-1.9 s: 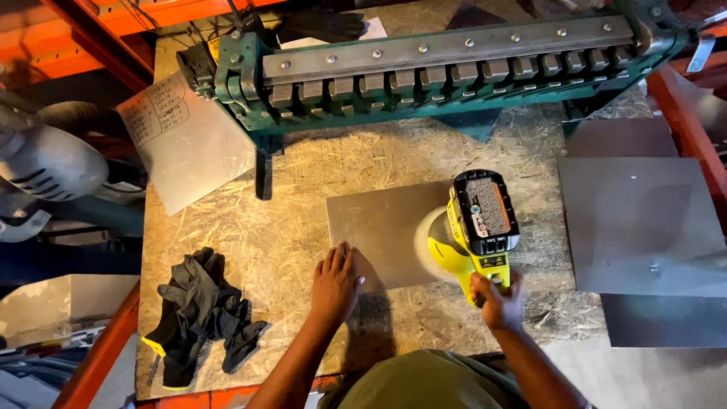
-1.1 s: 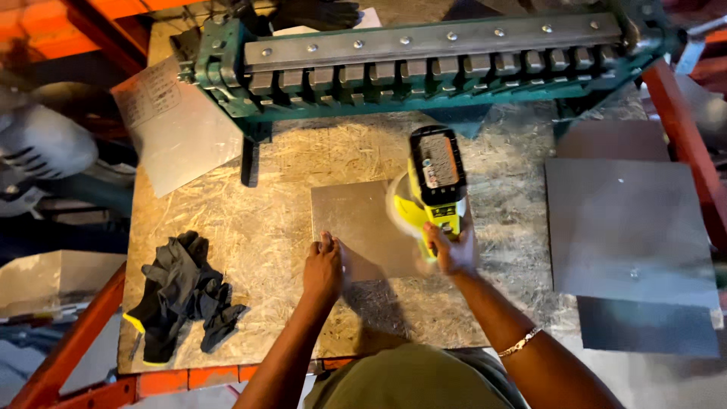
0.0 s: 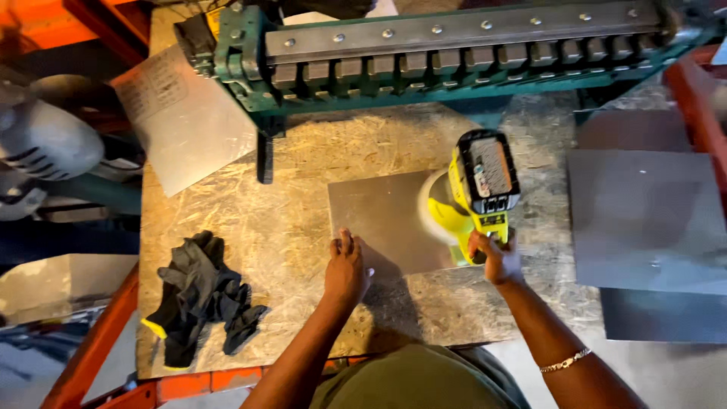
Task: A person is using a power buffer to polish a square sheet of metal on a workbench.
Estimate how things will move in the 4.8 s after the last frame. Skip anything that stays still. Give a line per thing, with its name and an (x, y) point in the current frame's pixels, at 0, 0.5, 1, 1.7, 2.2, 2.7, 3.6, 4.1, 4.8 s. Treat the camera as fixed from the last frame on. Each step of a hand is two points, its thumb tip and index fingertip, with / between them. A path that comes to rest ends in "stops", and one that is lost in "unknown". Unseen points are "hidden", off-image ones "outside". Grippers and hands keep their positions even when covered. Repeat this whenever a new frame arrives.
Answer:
yellow-green cordless power buffer: (476, 199) (506, 230) (487, 222) (469, 202) (474, 239) (450, 193) (444, 229) (478, 224) (432, 183)
right hand: (476, 230)/(473, 250) (513, 270)/(514, 277) (494, 258)/(499, 265) (472, 236)/(477, 254) (481, 283)/(495, 277) (450, 228)/(464, 225) (451, 273)/(460, 272) (483, 265)/(487, 274) (450, 201)/(449, 220)

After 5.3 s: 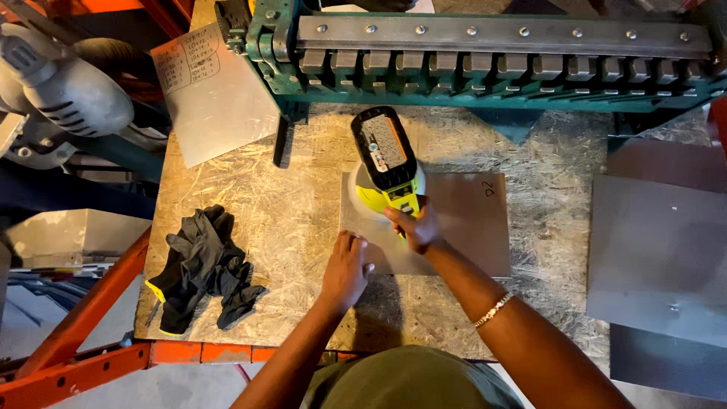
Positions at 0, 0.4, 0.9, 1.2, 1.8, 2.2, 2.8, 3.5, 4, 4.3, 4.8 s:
yellow-green cordless power buffer: (387, 173) (367, 175) (418, 185) (471, 189) (471, 193) (405, 183) (356, 183) (432, 186) (499, 197) (489, 201) (411, 183)
left hand: (372, 268)/(365, 247) (371, 271)/(368, 252) (379, 276)/(368, 253) (380, 278)/(369, 254) (383, 282)/(368, 254) (384, 282)/(369, 254) (383, 283)/(370, 254) (387, 282)/(371, 252) (388, 286)/(371, 254) (389, 289)/(371, 254) (396, 297)/(373, 261)
right hand: (381, 207)/(396, 218) (364, 207)/(381, 213) (436, 217)/(433, 221) (467, 216)/(473, 234) (489, 227)/(486, 231) (399, 216)/(413, 225) (360, 218)/(378, 215) (436, 219)/(455, 223) (487, 225)/(495, 240) (482, 235)/(491, 246) (403, 216)/(415, 237)

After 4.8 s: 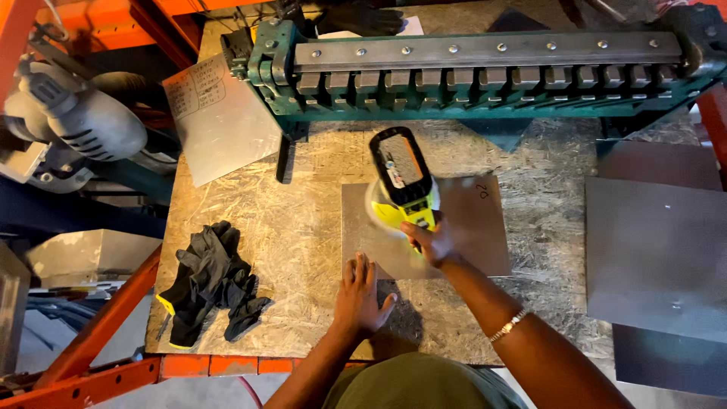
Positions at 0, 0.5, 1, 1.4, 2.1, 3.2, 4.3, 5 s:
yellow-green cordless power buffer: (403, 189) (357, 187) (378, 191) (456, 186) (476, 202) (354, 198) (499, 207) (443, 216)
right hand: (397, 221)/(411, 240) (355, 222)/(369, 231) (403, 211)/(391, 232) (456, 212)/(474, 225) (478, 237)/(479, 245) (352, 234)/(364, 236) (495, 239)/(495, 261) (446, 256)/(452, 266)

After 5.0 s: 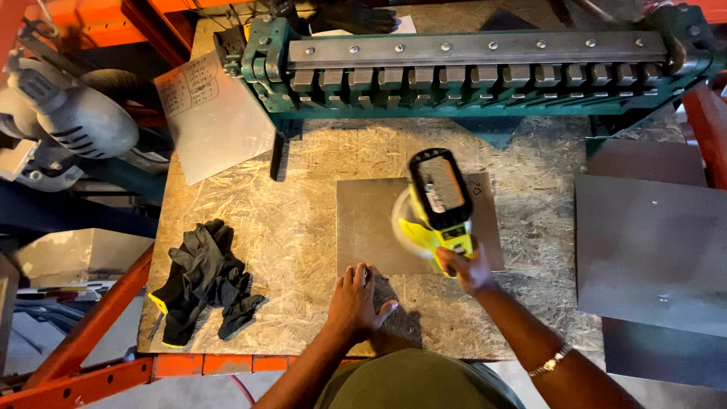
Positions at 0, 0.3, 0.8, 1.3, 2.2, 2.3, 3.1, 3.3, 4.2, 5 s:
yellow-green cordless power buffer: (436, 211) (395, 200) (348, 204) (359, 205) (468, 202) (481, 205) (464, 236) (445, 230) (392, 210) (488, 201)
right hand: (439, 251)/(446, 260) (398, 242)/(405, 245) (352, 246)/(353, 242) (364, 247)/(365, 245) (472, 236)/(474, 257) (483, 241)/(483, 259) (471, 279)/(477, 293) (449, 274)/(458, 287) (389, 250)/(402, 253) (481, 230)/(493, 235)

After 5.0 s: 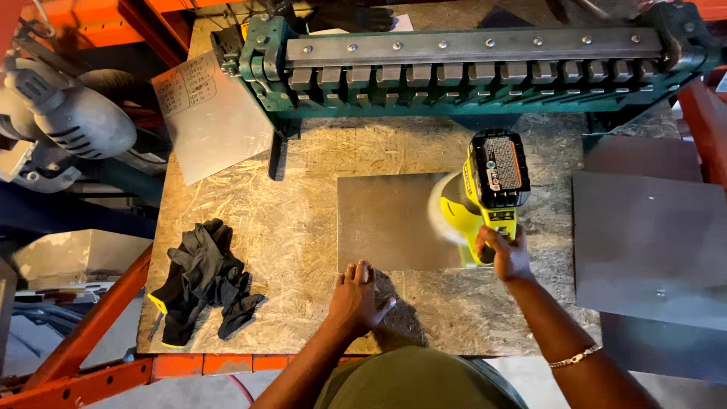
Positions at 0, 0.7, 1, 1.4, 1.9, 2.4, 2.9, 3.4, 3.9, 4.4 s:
yellow-green cordless power buffer: (486, 198) (414, 196) (379, 186) (348, 185) (405, 183) (473, 186) (485, 241) (469, 188) (437, 206) (448, 225)
right hand: (480, 226)/(491, 232) (409, 233)/(423, 241) (375, 221)/(388, 229) (348, 219)/(360, 227) (407, 215)/(420, 222) (466, 210)/(472, 233) (487, 283)/(489, 296) (468, 218)/(471, 241) (440, 246)/(445, 259) (451, 263)/(456, 267)

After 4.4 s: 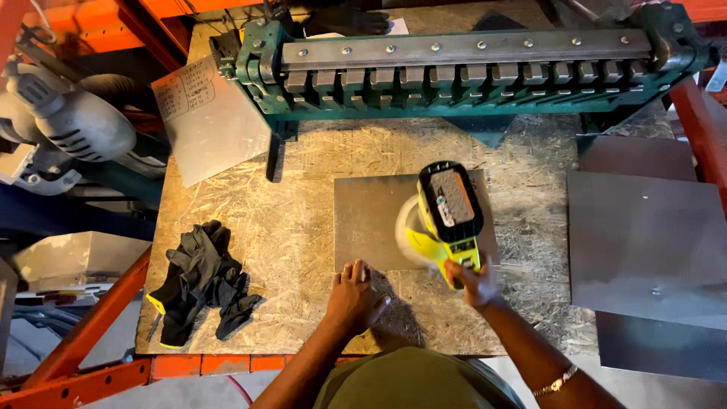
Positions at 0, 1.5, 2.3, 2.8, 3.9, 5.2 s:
yellow-green cordless power buffer: (444, 223) (387, 188) (374, 200) (394, 218) (373, 208) (334, 175)
left hand: (387, 301)/(367, 272) (401, 218)/(390, 225) (370, 232)/(365, 248) (401, 257)/(393, 268) (367, 240)/(359, 256) (333, 202)/(332, 218)
right hand: (447, 261)/(452, 264) (363, 247)/(371, 248) (452, 244)/(456, 199) (463, 226)/(454, 197) (451, 238)/(452, 195) (448, 232)/(452, 206)

